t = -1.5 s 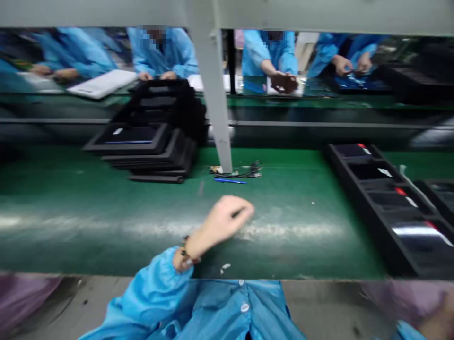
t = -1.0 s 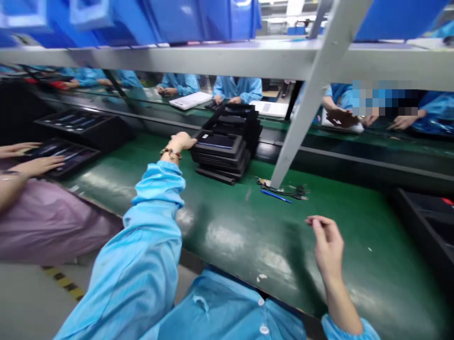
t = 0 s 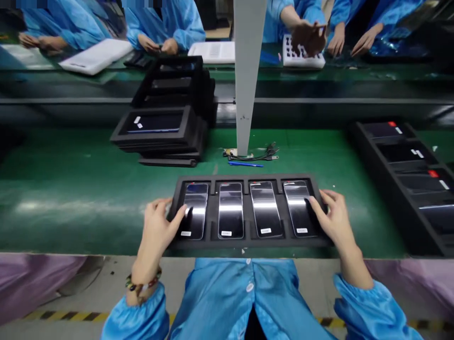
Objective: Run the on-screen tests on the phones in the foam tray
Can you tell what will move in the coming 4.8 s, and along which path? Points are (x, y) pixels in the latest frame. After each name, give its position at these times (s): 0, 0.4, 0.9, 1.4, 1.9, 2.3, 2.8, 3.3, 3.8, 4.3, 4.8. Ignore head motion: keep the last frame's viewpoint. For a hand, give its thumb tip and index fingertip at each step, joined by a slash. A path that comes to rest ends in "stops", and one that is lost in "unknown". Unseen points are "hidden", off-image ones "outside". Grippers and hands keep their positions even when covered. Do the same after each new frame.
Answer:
black foam tray of phones: (247, 210) (269, 199) stops
smartphone: (194, 210) (196, 204) (197, 216) (229, 213) stops
smartphone: (231, 210) (231, 209) (231, 209) (229, 209) (230, 219) (263, 208) stops
smartphone: (266, 208) (265, 208) (265, 208) (264, 206) (295, 202) stops
blue pen: (245, 164) (245, 164) (245, 164) (245, 164) (242, 163) (239, 193) (341, 216) (254, 258) (251, 263) (252, 250) (253, 249)
blue pen cap: (233, 163) (233, 163) (233, 163) (233, 163) (232, 162) (225, 193) (169, 206) (202, 209) (206, 212) stops
left hand: (186, 207)/(176, 200) (210, 208)/(204, 191) (206, 212)/(206, 197) (240, 205)/(240, 188) (236, 207)/(232, 192) (227, 209)/(222, 191) (177, 208)/(180, 214) (194, 213)/(207, 217) (199, 214)/(211, 218) stops
right hand: (312, 198)/(315, 189) (285, 209)/(297, 194) (293, 214)/(302, 201) (255, 211)/(259, 193) (244, 169)/(245, 167) (231, 194)/(234, 191) (334, 220)/(327, 206) (237, 239)/(239, 242) (238, 239)/(249, 258) (237, 233)/(249, 250) (239, 232)/(250, 249)

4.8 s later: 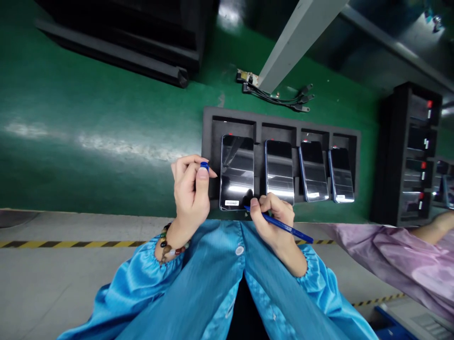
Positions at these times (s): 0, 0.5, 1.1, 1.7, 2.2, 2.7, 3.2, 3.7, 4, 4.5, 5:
blue pen: (279, 224) (292, 222) (313, 224) (281, 219) (288, 220) (325, 217) (323, 218) (326, 218) (367, 214) (355, 211) (353, 210)
blue pen cap: (204, 166) (203, 166) (205, 165) (204, 165) (203, 166) (202, 165) (201, 164) (202, 164) (203, 150) (199, 136) (198, 136)
left hand: (201, 170)/(213, 178) (201, 170)/(213, 178) (204, 168)/(214, 176) (200, 171)/(213, 177) (201, 170)/(213, 178) (202, 167)/(212, 175) (202, 168)/(213, 173) (203, 169)/(214, 173) (208, 156)/(208, 161) (210, 143)/(205, 150) (208, 142)/(205, 149)
right hand: (254, 199)/(268, 220) (266, 197)/(278, 218) (280, 199)/(293, 216) (253, 198)/(269, 217) (258, 199)/(275, 218) (298, 195)/(307, 214) (298, 196)/(308, 215) (299, 197)/(310, 216) (347, 188)/(348, 204) (333, 188)/(339, 206) (330, 189)/(338, 207)

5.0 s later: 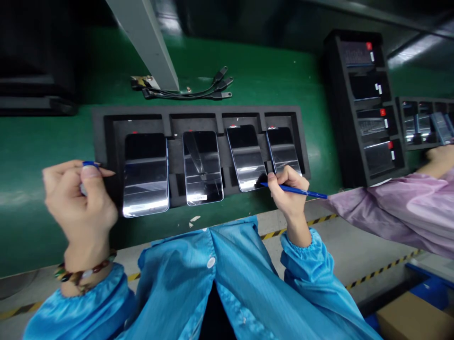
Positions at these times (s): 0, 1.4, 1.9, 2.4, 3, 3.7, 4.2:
blue pen: (294, 190) (323, 187) (323, 186) (324, 195) (242, 210) (232, 209) (184, 88)
blue pen cap: (91, 165) hidden hidden hidden (185, 208) (189, 214) (159, 90)
right hand: (269, 174)/(282, 190) (302, 170)/(314, 188) (303, 171)/(315, 187) (300, 176)/(305, 190) (210, 202)/(237, 215) (192, 203)/(231, 213) (263, 139)/(266, 133)

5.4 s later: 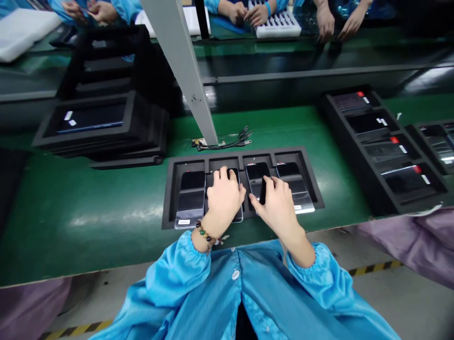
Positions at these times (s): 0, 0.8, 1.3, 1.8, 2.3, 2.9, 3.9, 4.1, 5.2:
left hand: (240, 184)/(236, 173) (183, 209)/(190, 205) (223, 204)/(230, 194) (177, 187)/(181, 182) (223, 208)/(229, 200) (258, 211)/(257, 189) (263, 224)/(263, 203) (230, 205)/(231, 185) (173, 217)/(183, 206)
right hand: (253, 194)/(263, 177) (316, 204)/(307, 196) (274, 190)/(263, 183) (315, 183)/(302, 176) (312, 185)/(299, 177) (309, 187)/(296, 180) (297, 181)/(285, 171) (272, 182)/(262, 173) (251, 214)/(235, 208)

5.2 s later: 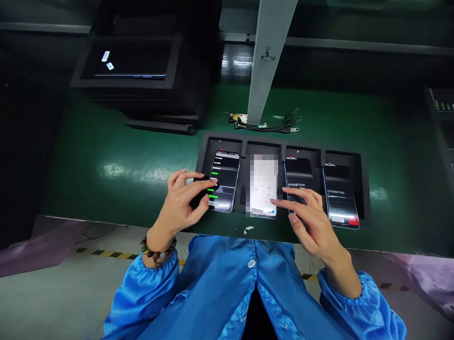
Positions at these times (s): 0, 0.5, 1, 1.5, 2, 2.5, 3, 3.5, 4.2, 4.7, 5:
left hand: (204, 196)/(214, 187) (205, 198)/(214, 191) (208, 183)/(216, 169) (204, 178)/(213, 166) (202, 175)/(211, 166) stops
right hand: (291, 216)/(274, 204) (296, 214)/(278, 200) (297, 210)/(281, 198) (289, 212)/(273, 204) (280, 218)/(262, 208) (276, 221)/(258, 212) (288, 220)/(269, 209) (284, 218)/(267, 209) (281, 199)/(265, 190) (281, 194)/(268, 178) (282, 194)/(267, 181)

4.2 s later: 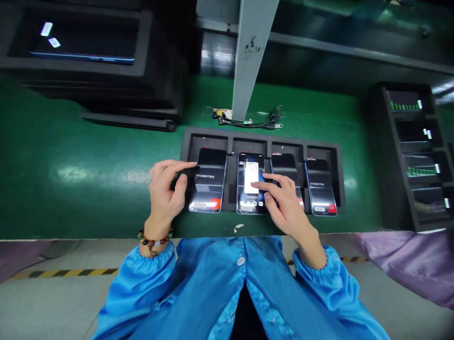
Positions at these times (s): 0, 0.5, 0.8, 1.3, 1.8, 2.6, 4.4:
short black adapter cable: (250, 124) (250, 124) (250, 124) (250, 124) (250, 124) (248, 124) outside
left hand: (184, 175)/(193, 166) (184, 174)/(194, 166) (184, 174)/(194, 166) (184, 174)/(194, 166) (185, 174)/(195, 167) (214, 125)/(217, 122) (316, 157)/(307, 155)
right hand: (269, 195)/(253, 187) (269, 190)/(256, 175) (270, 190)/(255, 178) (273, 188)/(256, 177) (269, 187)/(254, 179) (266, 209)/(250, 202) outside/(440, 213)

